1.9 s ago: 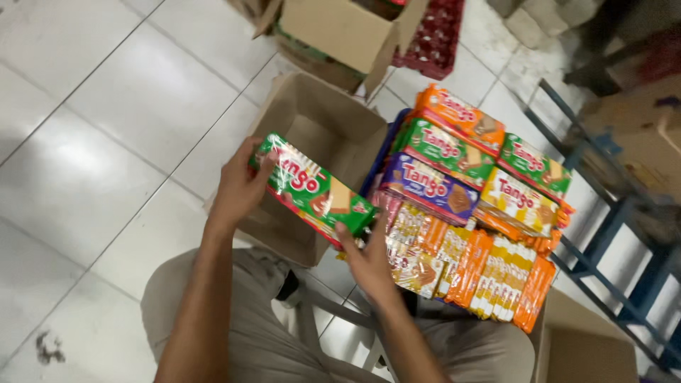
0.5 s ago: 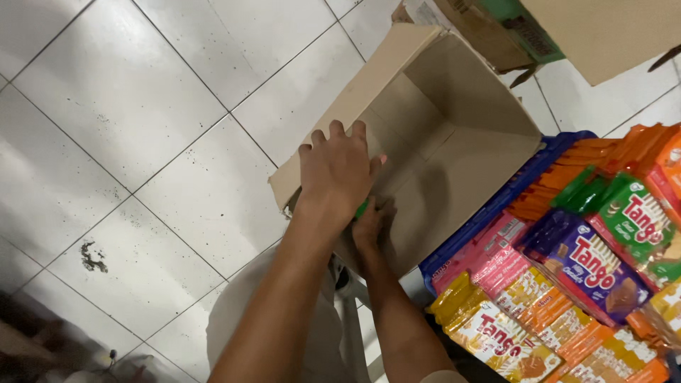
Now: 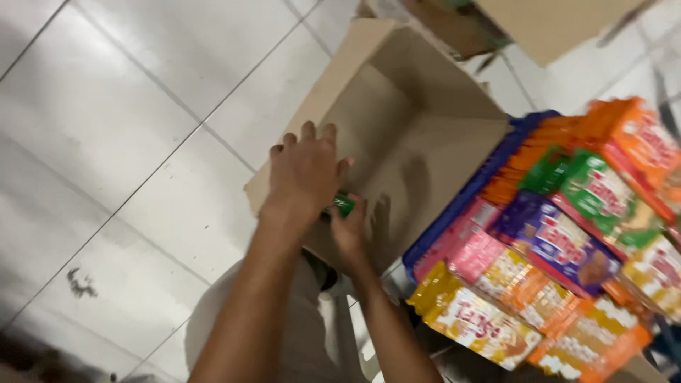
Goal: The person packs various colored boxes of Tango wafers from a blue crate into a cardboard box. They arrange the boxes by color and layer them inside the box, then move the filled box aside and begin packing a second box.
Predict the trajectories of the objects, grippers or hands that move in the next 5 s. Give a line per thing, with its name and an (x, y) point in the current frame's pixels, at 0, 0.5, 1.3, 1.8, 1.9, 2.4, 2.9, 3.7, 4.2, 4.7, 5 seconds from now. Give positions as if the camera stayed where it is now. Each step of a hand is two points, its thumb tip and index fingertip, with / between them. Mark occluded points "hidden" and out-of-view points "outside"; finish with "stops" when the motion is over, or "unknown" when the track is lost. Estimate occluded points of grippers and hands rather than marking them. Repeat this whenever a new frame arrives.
green Tango wafer pack: (342, 204) (339, 220) stops
yellow Tango wafer pack: (476, 318) (468, 321) (404, 221) (358, 157) (357, 165) (342, 177) (337, 173) (448, 280) stops
purple Tango wafer pack: (560, 243) (560, 243) (560, 243) (560, 243) (560, 243) (558, 256) (559, 250) (549, 264) (513, 247) (387, 156) (341, 190)
left hand: (348, 169)/(330, 141) (470, 273)/(449, 224) (405, 241)/(394, 217) (345, 190)/(335, 153) (342, 196)/(339, 168) (316, 187)/(326, 166) (330, 181)/(311, 168) (542, 299)/(502, 267) (502, 236)/(470, 232) (386, 173)/(338, 164) (335, 196)/(305, 197)
right hand: (334, 209)/(348, 203) (448, 364)/(496, 334) (502, 326)/(568, 315) (456, 302)/(481, 281) (471, 314)/(493, 292) (550, 308)/(599, 299) (564, 306)/(640, 314) (582, 321)/(596, 336) (557, 322)/(571, 312) (564, 333)/(575, 311) (601, 337)/(605, 318)

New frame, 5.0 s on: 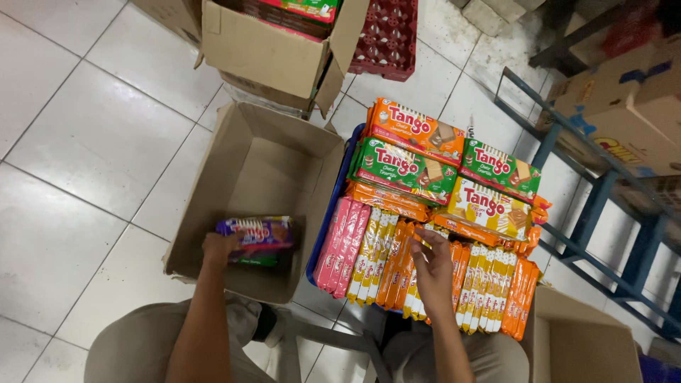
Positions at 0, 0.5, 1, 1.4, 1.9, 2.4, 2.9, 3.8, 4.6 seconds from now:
purple Tango wafer pack: (255, 233) (254, 251) (260, 248) (267, 242) stops
green Tango wafer pack: (405, 170) (404, 167) (403, 165) (380, 183) (317, 246) (250, 219) (257, 251) (266, 215) (244, 193)
yellow Tango wafer pack: (488, 210) (488, 210) (488, 210) (488, 210) (488, 210) (488, 210) (488, 210) (485, 204) (421, 216)
left hand: (246, 238)/(225, 248) (237, 251)/(227, 259) (244, 241)/(232, 249) (293, 208)/(273, 194) (300, 237)/(301, 211) (247, 219)/(235, 211) (244, 249)/(241, 247) (256, 250)/(262, 225) (296, 190)/(288, 190)
right hand: (417, 252)/(421, 239) (406, 214)/(424, 183) (410, 204)/(425, 185) (391, 222)/(415, 189) (333, 276)/(364, 230) (341, 270)/(364, 239) (339, 277)/(365, 241) (474, 241)/(503, 218) (419, 255)/(455, 225)

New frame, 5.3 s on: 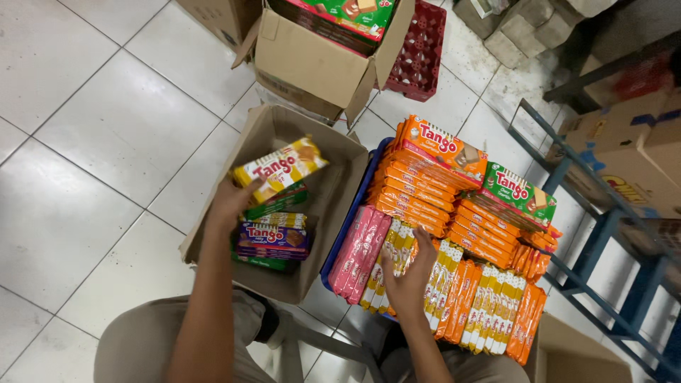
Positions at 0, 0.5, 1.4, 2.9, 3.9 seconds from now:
yellow Tango wafer pack: (279, 169) (282, 224) (289, 212) stops
orange Tango wafer pack: (445, 150) (445, 150) (419, 152) (268, 212) (265, 190)
green Tango wafer pack: (518, 195) (518, 195) (518, 195) (510, 191) (332, 280)
left hand: (269, 186)/(252, 184) (269, 234)/(258, 240) (266, 188)/(254, 185) (254, 231)/(244, 241) (269, 231)/(261, 208)
right hand: (385, 258)/(415, 235) (436, 284)/(459, 267) (416, 186)/(435, 146) (506, 225)/(534, 185) (338, 317)/(361, 278)

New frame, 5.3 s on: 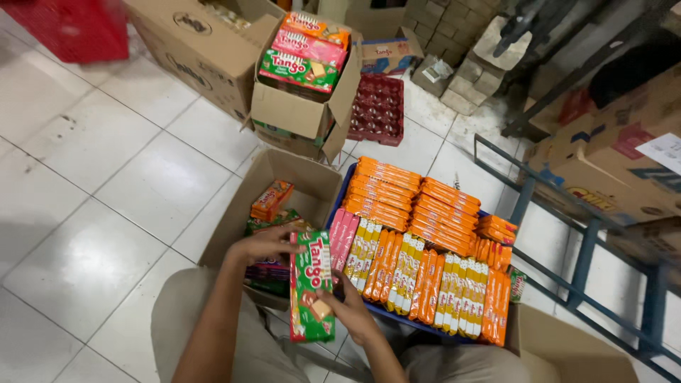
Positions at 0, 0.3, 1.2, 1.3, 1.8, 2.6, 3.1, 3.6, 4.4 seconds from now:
yellow Tango wafer pack: (292, 238) (292, 238) (292, 238) (292, 238) (292, 238) (289, 238) (268, 230) (269, 249) (257, 249)
green Tango wafer pack: (312, 285) (293, 299) (297, 181) (303, 186) (300, 189) (283, 182) stops
left hand: (305, 254)/(310, 238) (285, 273)/(291, 258) (258, 223)/(241, 219) (256, 222)/(239, 218) (263, 219)/(245, 218) (262, 214)/(243, 213) (261, 212)/(244, 211) (247, 237)/(238, 229) (248, 278)/(249, 263)
right hand: (318, 293)/(325, 277) (299, 308)/(307, 300) (303, 215)/(319, 190) (308, 216)/(323, 195) (312, 214)/(320, 202) (286, 233)/(302, 242) (265, 216)/(270, 232) (258, 253)/(276, 261) (276, 217)/(297, 216)

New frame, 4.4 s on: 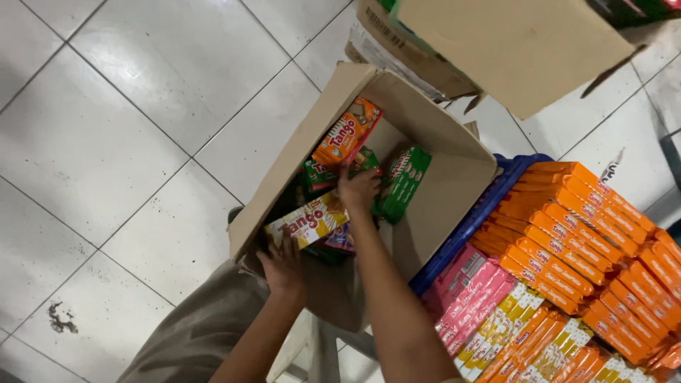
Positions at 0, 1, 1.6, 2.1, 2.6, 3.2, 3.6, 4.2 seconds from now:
yellow Tango wafer pack: (309, 221) (327, 201) stops
orange Tango wafer pack: (347, 132) (347, 132) (347, 132) (347, 132) (347, 134) (392, 161) (420, 173) (423, 172)
green Tango wafer pack: (402, 183) (394, 161) (389, 155) (387, 145) (371, 142) (371, 142) (371, 142) (375, 135)
left hand: (292, 276)/(294, 245) (363, 292)/(355, 257) (374, 287)/(363, 260) (373, 280)/(365, 258) (377, 281)/(370, 258) (370, 289)/(366, 262) (370, 294)/(362, 261) (385, 293)/(361, 261)
right hand: (344, 174)/(374, 176) (387, 179)/(424, 172) (390, 172)/(417, 160) (391, 166)/(415, 147) (349, 137)/(368, 142) (383, 169)/(421, 143) (415, 184)/(433, 167) (378, 172)/(392, 146)

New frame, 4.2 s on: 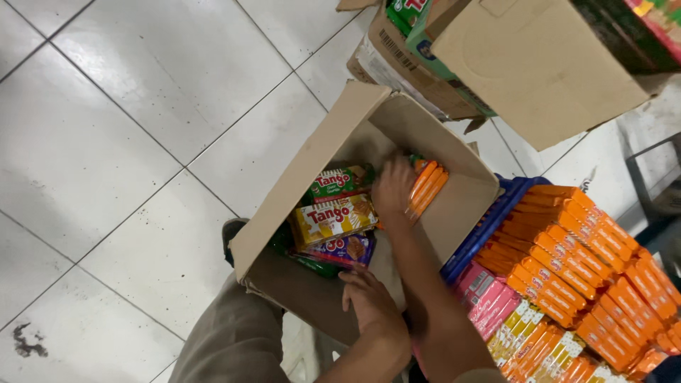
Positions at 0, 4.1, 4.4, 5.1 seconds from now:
green Tango wafer pack: (340, 181) (379, 147) stops
yellow Tango wafer pack: (334, 218) (334, 218) (334, 218) (325, 191)
green Tango wafer pack: (404, 166) (390, 141) stops
right hand: (379, 188)/(393, 163) (373, 164)/(375, 141) (356, 184)/(353, 171) (328, 210)/(337, 185)

